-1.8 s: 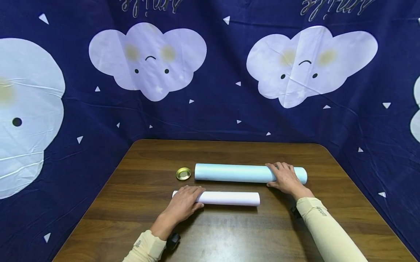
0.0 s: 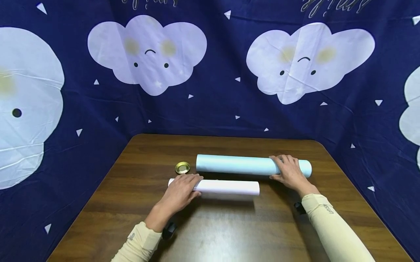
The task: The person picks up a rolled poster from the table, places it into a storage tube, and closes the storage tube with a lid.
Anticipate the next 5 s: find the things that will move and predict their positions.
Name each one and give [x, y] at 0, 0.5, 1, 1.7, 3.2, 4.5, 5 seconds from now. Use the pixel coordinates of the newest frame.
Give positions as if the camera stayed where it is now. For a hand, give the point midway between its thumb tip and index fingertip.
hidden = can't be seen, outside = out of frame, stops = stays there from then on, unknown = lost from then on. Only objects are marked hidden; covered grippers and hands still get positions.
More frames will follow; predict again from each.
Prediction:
rolled white poster: [214, 186] [211, 186] [207, 183] [198, 178] [165, 164] [164, 160] [170, 159]
light blue storage tube: [254, 166] [256, 163] [259, 161] [264, 158] [274, 156] stops
left hand: [202, 186] [199, 185] [196, 183] [187, 178] [154, 166] [153, 162] [160, 161]
right hand: [271, 167] [274, 165] [277, 162] [283, 160] [294, 158] stops

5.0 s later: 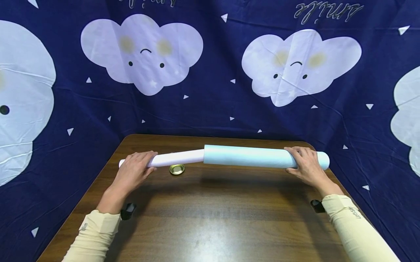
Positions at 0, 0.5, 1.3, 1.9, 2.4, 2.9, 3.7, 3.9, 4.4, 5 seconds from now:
rolled white poster: [166, 159] [176, 158] [188, 159] [192, 159] [192, 159] [191, 160] [188, 161] stops
light blue storage tube: [266, 157] [264, 158] [261, 159] [259, 159] [259, 160] [257, 160] [260, 160] stops
left hand: [155, 161] [164, 159] [177, 160] [187, 160] [194, 160] [194, 161] [175, 159] [171, 160] [168, 161] [167, 161]

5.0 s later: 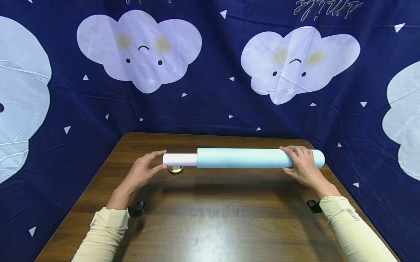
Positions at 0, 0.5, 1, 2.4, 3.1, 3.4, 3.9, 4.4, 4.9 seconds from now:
left hand: [166, 160] [168, 160] [174, 160] [192, 159] [193, 159] [194, 158] [188, 155] [182, 157] [180, 160]

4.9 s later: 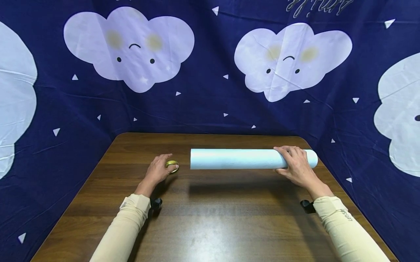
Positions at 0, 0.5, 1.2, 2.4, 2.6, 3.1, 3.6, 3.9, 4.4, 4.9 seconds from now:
round gold lid: [171, 167] [172, 165] [171, 165] [170, 166] [170, 166] [166, 166] [165, 162] [166, 160] [168, 158] [172, 157]

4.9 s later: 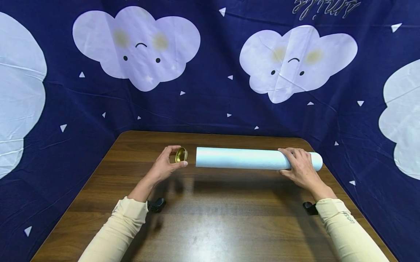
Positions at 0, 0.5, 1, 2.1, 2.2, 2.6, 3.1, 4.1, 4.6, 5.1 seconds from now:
light blue storage tube: [259, 159] [258, 159] [257, 159] [256, 162] [256, 162] [257, 161] [256, 160] [250, 157] [246, 157] [241, 157]
round gold lid: [181, 156] [184, 155] [190, 158] [193, 159] [194, 159] [195, 159] hidden hidden hidden hidden
left hand: [183, 155] [186, 154] [191, 157] [195, 160] [196, 160] [198, 160] [195, 160] [195, 154] [198, 155] [195, 157]
right hand: [280, 161] [280, 160] [280, 161] [279, 163] [280, 163] [279, 163] [277, 162] [272, 159] [268, 158] [259, 159]

